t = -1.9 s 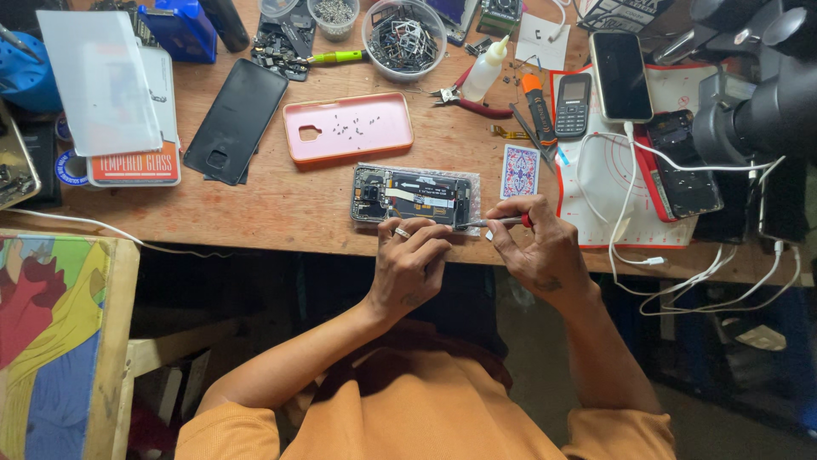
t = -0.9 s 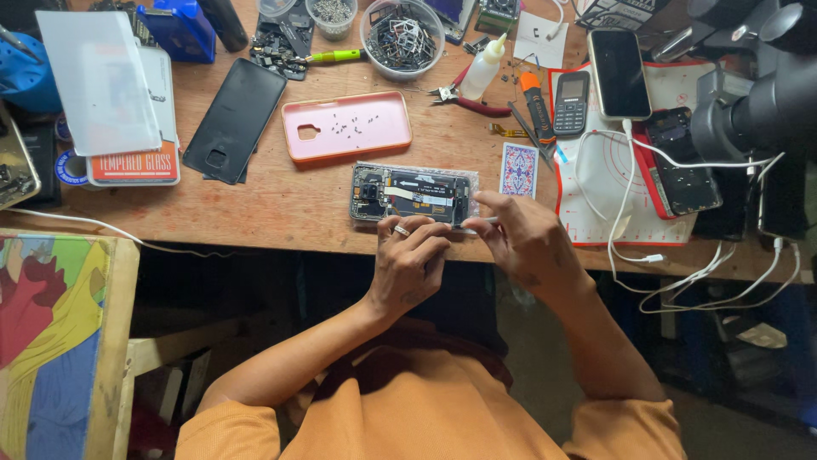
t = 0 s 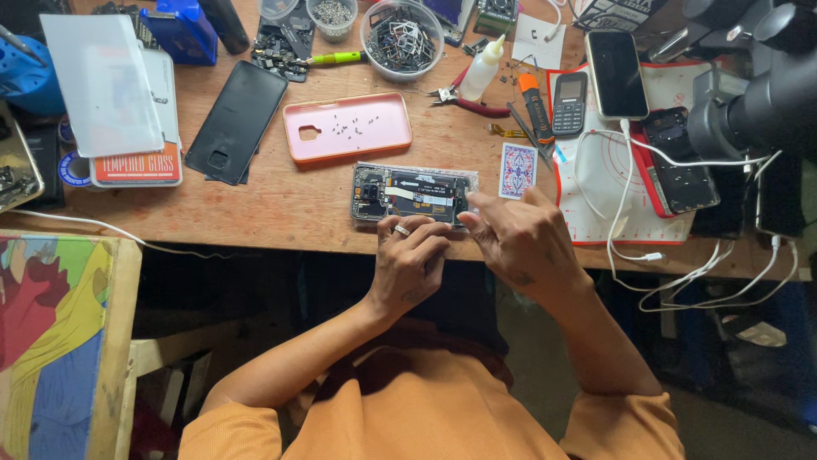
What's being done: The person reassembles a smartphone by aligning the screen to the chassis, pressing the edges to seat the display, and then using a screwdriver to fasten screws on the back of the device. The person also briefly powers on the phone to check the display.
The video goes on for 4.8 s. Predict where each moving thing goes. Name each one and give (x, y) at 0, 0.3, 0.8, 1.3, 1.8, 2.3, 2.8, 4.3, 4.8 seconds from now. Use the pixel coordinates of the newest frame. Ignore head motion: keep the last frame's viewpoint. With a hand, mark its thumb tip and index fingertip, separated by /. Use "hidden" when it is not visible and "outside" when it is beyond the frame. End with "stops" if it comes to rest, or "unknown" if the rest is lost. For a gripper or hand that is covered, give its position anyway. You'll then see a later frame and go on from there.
red-handled precision screwdriver: (485, 225) (480, 226) (483, 226) (484, 226) (487, 221) (490, 223) (497, 211) (414, 102) (415, 101)
left hand: (441, 251)/(448, 244) (442, 251)/(447, 245) (442, 252)/(447, 246) (441, 251)/(448, 246) (441, 251)/(446, 247) (443, 251)/(446, 246) (443, 251)/(447, 247) (426, 239)/(435, 235) (427, 239)/(436, 237)
right hand: (467, 220)/(471, 196) (474, 222)/(468, 191) (466, 223)/(466, 191) (467, 223)/(469, 190) (475, 220)/(477, 187) (478, 223)/(476, 193) (478, 218)/(492, 184) (408, 106)/(420, 83) (406, 105)/(419, 82)

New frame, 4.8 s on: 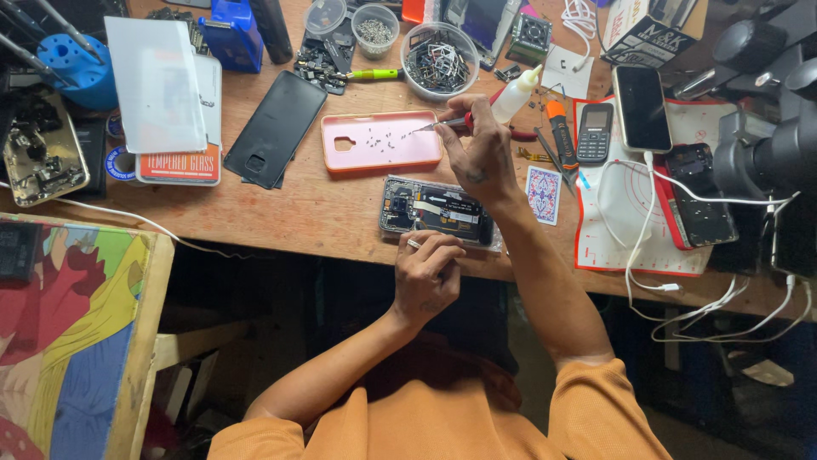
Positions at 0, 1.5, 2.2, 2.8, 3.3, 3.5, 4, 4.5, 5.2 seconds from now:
red-handled precision screwdriver: (448, 123) (547, 237) (535, 246) (534, 247) (527, 244) (523, 244) (517, 247) stops
left hand: (450, 256)/(459, 254) (467, 276)/(477, 266) stops
right hand: (439, 125)/(454, 105) (532, 239)/(555, 217) (525, 250)/(543, 226) (523, 252)/(541, 230) (501, 242)/(519, 208) (510, 238)/(509, 207) (500, 238)/(502, 212) (501, 236)/(509, 221) (493, 237)/(505, 214)

